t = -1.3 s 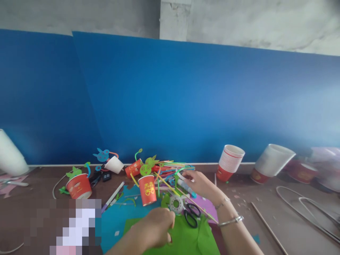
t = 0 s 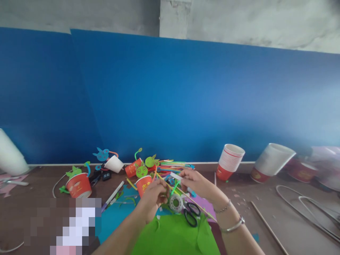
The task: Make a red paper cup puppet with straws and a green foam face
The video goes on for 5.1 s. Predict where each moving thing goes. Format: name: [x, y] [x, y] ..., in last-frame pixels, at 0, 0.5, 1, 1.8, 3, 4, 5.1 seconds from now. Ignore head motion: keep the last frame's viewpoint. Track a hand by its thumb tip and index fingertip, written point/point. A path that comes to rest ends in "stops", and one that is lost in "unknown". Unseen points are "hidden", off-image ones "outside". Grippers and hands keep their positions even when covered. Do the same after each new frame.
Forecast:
thin white tape roll: [179, 177] [176, 179] [173, 179] [174, 175] [191, 176] [198, 182] [198, 182]
left hand: [167, 191]/[167, 188] [170, 191]/[173, 178] [169, 180]/[165, 186] [165, 183]/[166, 185] [161, 174]/[162, 181] unknown
right hand: [179, 179]/[180, 183] [177, 181]/[175, 185] [173, 183]/[169, 186] [172, 184]/[169, 187] [192, 179]/[188, 182] [170, 178]/[168, 181] [171, 176]/[169, 172]

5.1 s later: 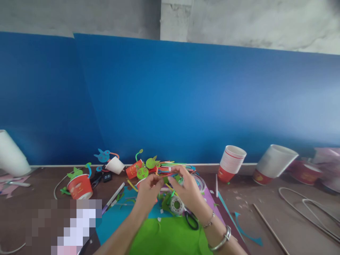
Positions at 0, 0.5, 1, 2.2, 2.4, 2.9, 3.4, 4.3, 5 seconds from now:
left hand: [165, 180]/[164, 183] [166, 180]/[165, 184] [167, 181]/[167, 183] [170, 183]/[167, 189] [170, 184]/[168, 189] [165, 181]/[166, 186] [165, 183]/[167, 188] [164, 179]/[165, 184] [166, 179]/[164, 184]
right hand: [171, 178]/[170, 173] [170, 179]/[168, 184] [173, 179]/[168, 181] [169, 179]/[165, 184] [170, 176]/[170, 185] [172, 174]/[169, 178] [170, 181]/[167, 187] [177, 177]/[178, 187] [171, 182]/[172, 187]

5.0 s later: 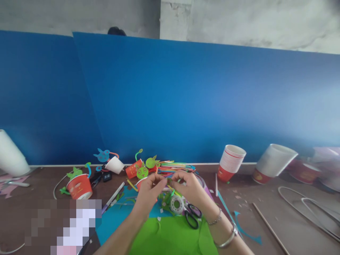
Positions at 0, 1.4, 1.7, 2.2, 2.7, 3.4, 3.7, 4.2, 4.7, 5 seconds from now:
red paper cup puppet with straws and green foam face: [141, 185] [155, 203] [160, 209] [166, 214] [165, 213] [162, 208] [162, 209] [160, 212] [165, 213] [165, 214]
left hand: [166, 178]/[164, 184] [148, 179]/[149, 170] [163, 180]/[162, 174] [170, 185]/[169, 180] [168, 181]/[168, 183] [157, 174]/[156, 176] [163, 177]/[160, 178] [161, 177]/[159, 180] [164, 181]/[159, 183] [163, 181]/[157, 178]
right hand: [171, 181]/[172, 186] [170, 196]/[166, 198] [171, 179]/[167, 181] [171, 179]/[167, 180] [171, 177]/[166, 177] [179, 183]/[185, 192] [175, 178]/[176, 186] [175, 182]/[176, 187] [178, 181]/[181, 186] [179, 181]/[182, 186]

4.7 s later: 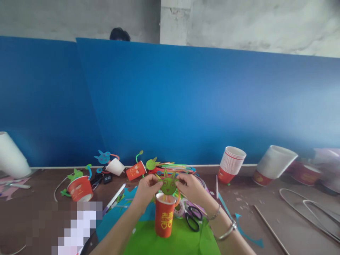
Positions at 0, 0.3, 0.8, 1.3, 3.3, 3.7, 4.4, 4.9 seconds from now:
red paper cup puppet with straws and green foam face: [165, 215] [166, 216] [165, 215] [167, 215] [169, 192] [167, 187] [171, 199] [171, 199]
small green foam circle: hidden hidden hidden hidden [191, 173] [182, 158] [181, 163] [180, 163]
small green foam circle: hidden hidden hidden hidden hidden [155, 161] [154, 170] [154, 176]
left hand: [164, 182]/[160, 185] [164, 182]/[158, 180] [165, 181]/[164, 180] [165, 181]/[165, 179] [174, 193]/[168, 176] [171, 186]/[161, 171] [161, 175]/[156, 179] [159, 180]/[157, 176]
right hand: [178, 183]/[182, 187] [179, 183]/[182, 188] [178, 182]/[180, 187] [178, 182]/[181, 188] [180, 170]/[182, 163] [170, 180]/[169, 170] unknown

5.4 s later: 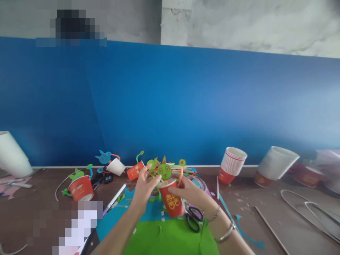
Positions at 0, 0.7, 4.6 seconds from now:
red paper cup puppet with straws and green foam face: [172, 198] [168, 186] [129, 167]
small green foam circle: [182, 163] [180, 161] [131, 138]
small green foam circle: [155, 168] [156, 157] hidden
left hand: [159, 175]/[153, 167] [172, 185]/[165, 171] [134, 163]/[131, 159]
right hand: [168, 189]/[165, 182] [182, 166]/[181, 174] [173, 179]/[170, 175]

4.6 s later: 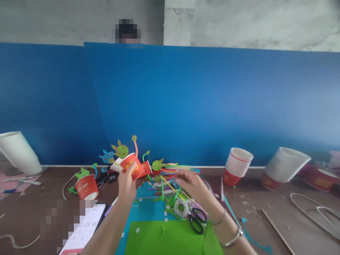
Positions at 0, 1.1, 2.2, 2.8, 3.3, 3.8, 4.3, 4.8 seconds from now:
red paper cup puppet with straws and green foam face: [132, 167] [151, 173] [157, 176] stops
small green foam circle: [134, 138] [145, 140] [152, 142] [152, 143] [162, 139] [165, 140] stops
left hand: [137, 163]/[134, 159] [153, 167]/[153, 167] [159, 170]/[159, 169] [159, 172]/[162, 172] [158, 171]/[162, 170] [159, 170]/[161, 170] stops
right hand: [176, 179]/[173, 175] [164, 184]/[163, 187] [169, 190]/[169, 196] [167, 190]/[166, 195] [165, 188]/[164, 194] stops

